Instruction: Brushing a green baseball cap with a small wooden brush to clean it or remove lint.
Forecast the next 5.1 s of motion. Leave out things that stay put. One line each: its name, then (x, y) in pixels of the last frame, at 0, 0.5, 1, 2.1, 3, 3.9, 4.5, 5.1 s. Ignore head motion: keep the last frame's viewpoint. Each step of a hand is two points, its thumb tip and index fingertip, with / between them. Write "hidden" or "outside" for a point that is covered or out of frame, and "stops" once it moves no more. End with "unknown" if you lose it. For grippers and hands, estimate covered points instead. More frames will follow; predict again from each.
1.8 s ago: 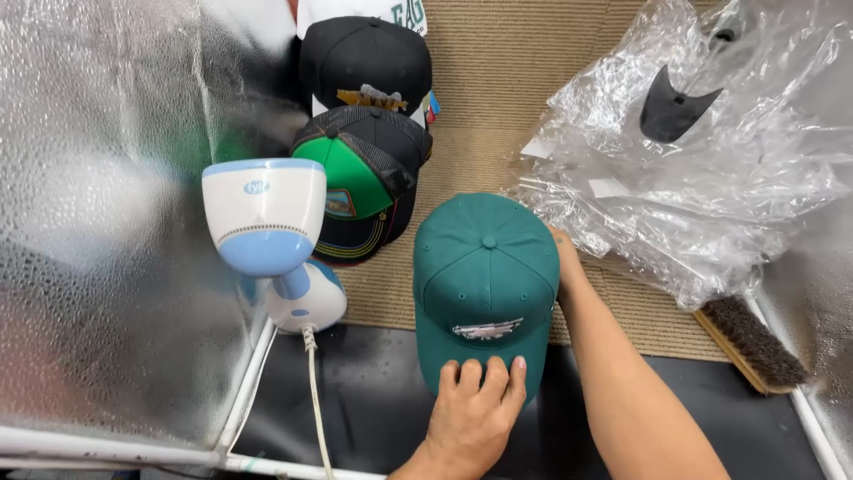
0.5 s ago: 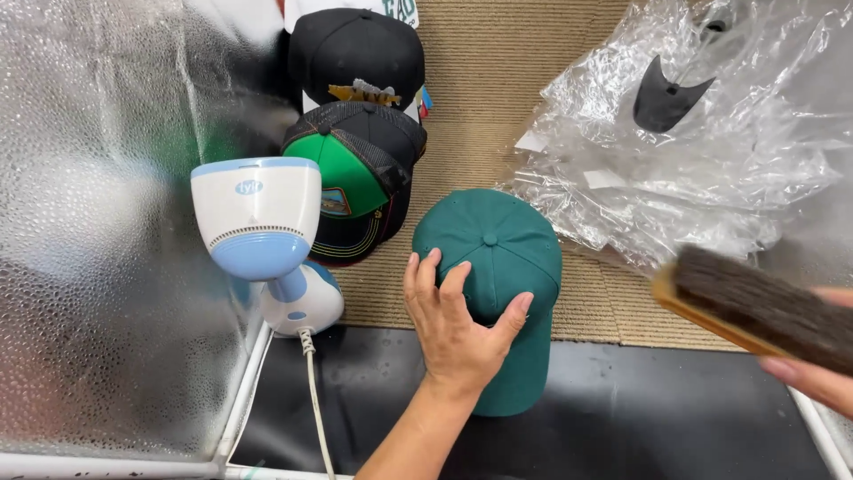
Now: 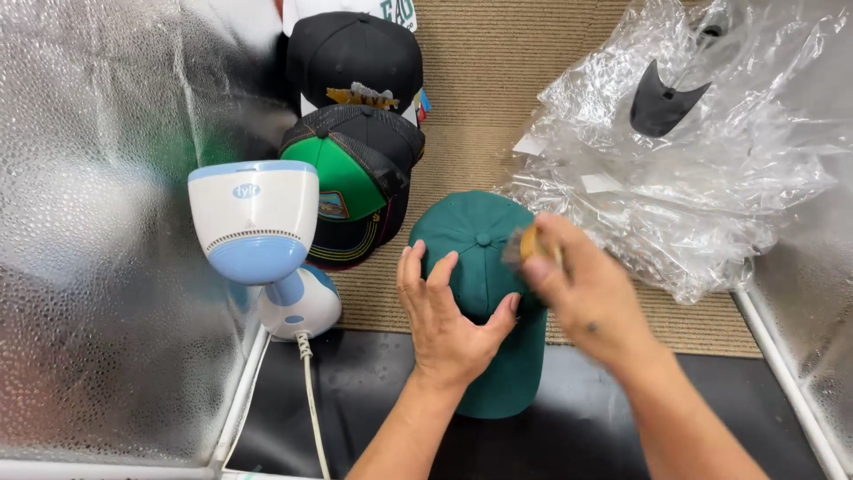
wooden bristle brush: (536, 249) (524, 199) (539, 200) (542, 219) (518, 203) (560, 296) (480, 228) (570, 295)
right hand: (533, 262)/(540, 220) (521, 195)/(523, 180) (539, 194)/(546, 192) (550, 209)/(546, 209) (519, 199)/(522, 209) (564, 286)/(561, 271) (491, 247)/(489, 223) (574, 296)/(570, 284)

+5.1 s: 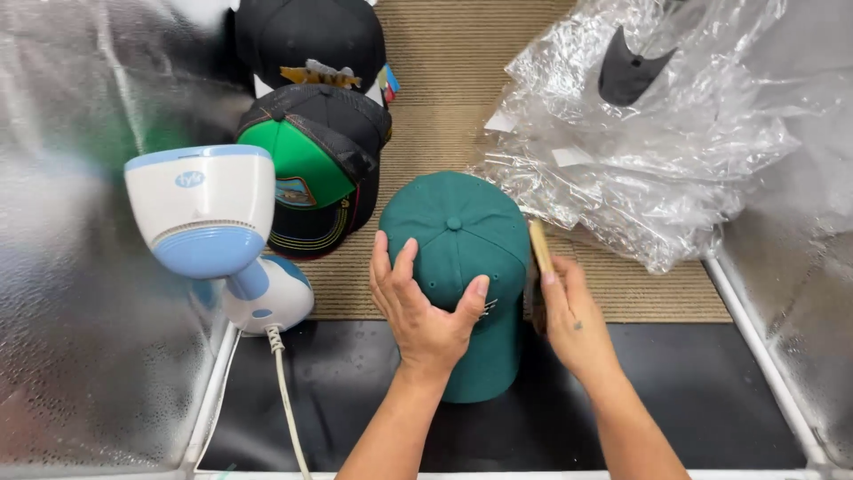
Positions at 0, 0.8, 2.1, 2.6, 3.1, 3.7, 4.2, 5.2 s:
wooden bristle brush: (540, 269) (543, 228) (496, 204) (461, 207) (440, 172) (401, 188) (422, 176) (424, 176)
left hand: (488, 276)/(412, 242) (486, 278)/(409, 241) (485, 277)/(408, 244) (473, 240)/(426, 208) (440, 192)/(410, 174) (405, 181)/(384, 188) (432, 170)/(408, 176) (431, 167)/(413, 177)
right hand: (545, 271)/(543, 260) (554, 242)/(557, 215) (515, 212)/(510, 189) (482, 223)/(474, 193) (494, 254)/(535, 205) (465, 278)/(492, 230) stops

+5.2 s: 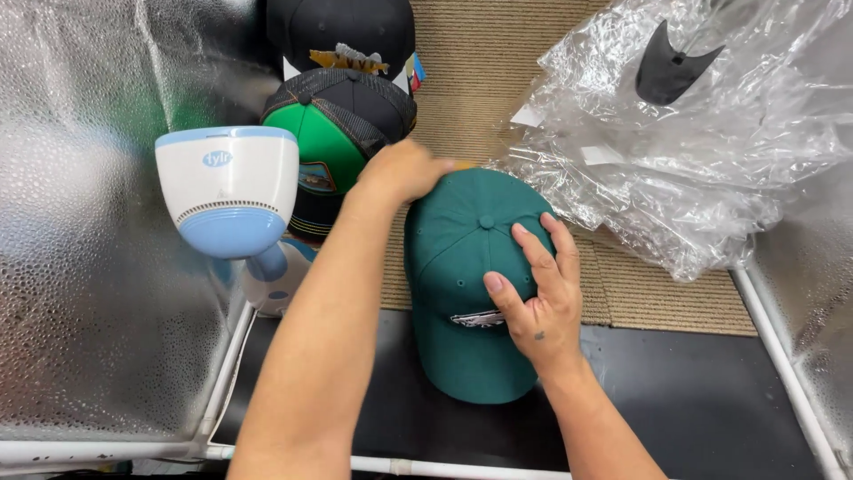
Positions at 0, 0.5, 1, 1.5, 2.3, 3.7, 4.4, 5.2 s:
wooden bristle brush: (448, 168) (424, 170) (400, 200) (388, 251) (383, 245) (381, 252) (458, 155) hidden
left hand: (456, 159)/(436, 169) (427, 162)/(410, 166) (401, 196)/(388, 199) (386, 263)/(373, 239) (383, 266)/(365, 231) (381, 265)/(371, 255) (462, 151)/(450, 153) (440, 176)/(420, 189)
right hand: (488, 272)/(518, 227) (490, 274)/(519, 227) (489, 274)/(519, 227) (521, 240)/(533, 223) (527, 243)/(534, 222) (529, 243)/(538, 219) stops

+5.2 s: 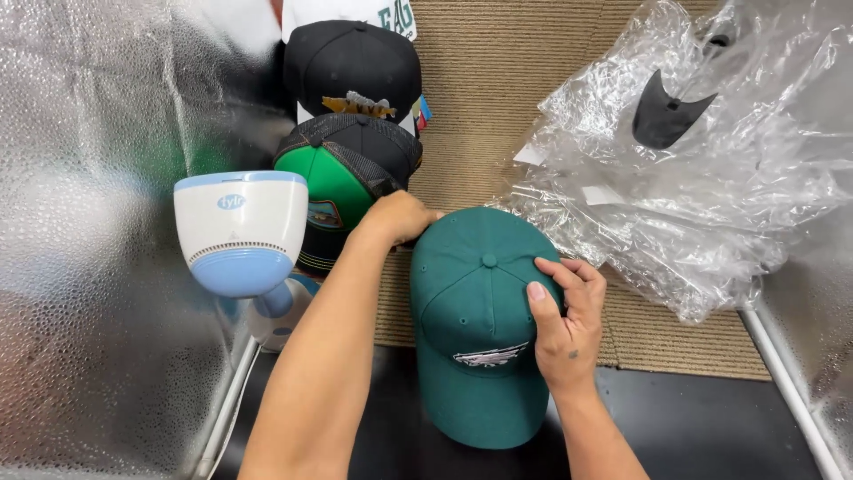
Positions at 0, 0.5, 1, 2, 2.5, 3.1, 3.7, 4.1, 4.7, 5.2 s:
wooden bristle brush: hidden hidden hidden (469, 194) (463, 175) (459, 178) (454, 184) (508, 202) (457, 193) (459, 230)
left hand: (446, 215)/(427, 226) (453, 212)/(438, 216) (449, 203)/(438, 206) (468, 182)/(457, 188) (461, 175)/(452, 165) (460, 187)/(448, 171) (463, 186)/(444, 179) (506, 216)/(497, 194) (450, 196)/(442, 186) (451, 248)/(441, 228)

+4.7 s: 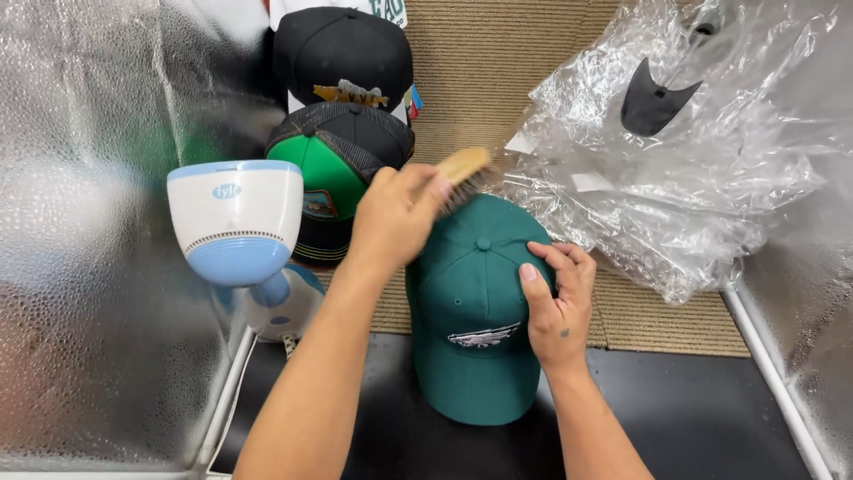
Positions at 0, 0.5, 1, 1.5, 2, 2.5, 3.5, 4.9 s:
wooden bristle brush: (450, 181) (454, 218) (390, 245) (388, 307) (484, 342) (409, 336) (478, 336) (391, 292)
left hand: (445, 185)/(436, 175) (446, 235)/(436, 216) (386, 265)/(372, 243) (391, 331)/(364, 297) (489, 383)/(430, 332) (427, 358)/(372, 325) (499, 373)/(449, 335) (391, 292)/(376, 284)
right hand: (528, 266)/(535, 242) (525, 259)/(533, 250) (534, 225)/(547, 222) (459, 200)/(466, 198) (461, 204)/(463, 205) (460, 205)/(464, 201) stops

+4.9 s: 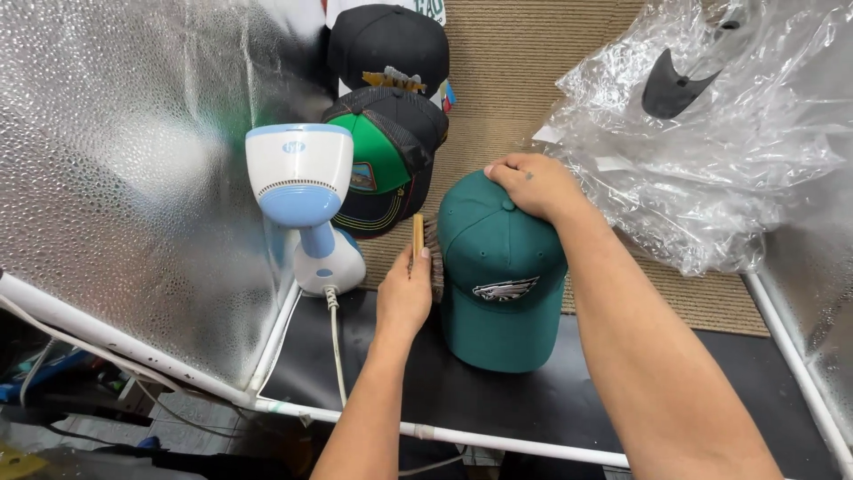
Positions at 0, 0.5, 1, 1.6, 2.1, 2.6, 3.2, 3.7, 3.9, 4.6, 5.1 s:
wooden bristle brush: (422, 251) (423, 249) (496, 229) (458, 200) (452, 238) (499, 207) (427, 200) (448, 205) (504, 220) (521, 228) (421, 241)
left hand: (423, 247)/(409, 246) (420, 247)/(405, 231) (505, 259)/(480, 220) (461, 220)/(443, 190) (457, 252)/(436, 214) (507, 233)/(489, 193) (434, 204)/(417, 196) (448, 217)/(428, 196) (510, 253)/(491, 213) (533, 256)/(510, 217) (419, 244)/(407, 235)
right hand: (490, 170)/(488, 169) (490, 169)/(490, 168) (490, 167)/(487, 169) (510, 166)/(509, 172) (507, 169)/(503, 173) (521, 171)/(503, 165) (524, 165)/(513, 159) stops

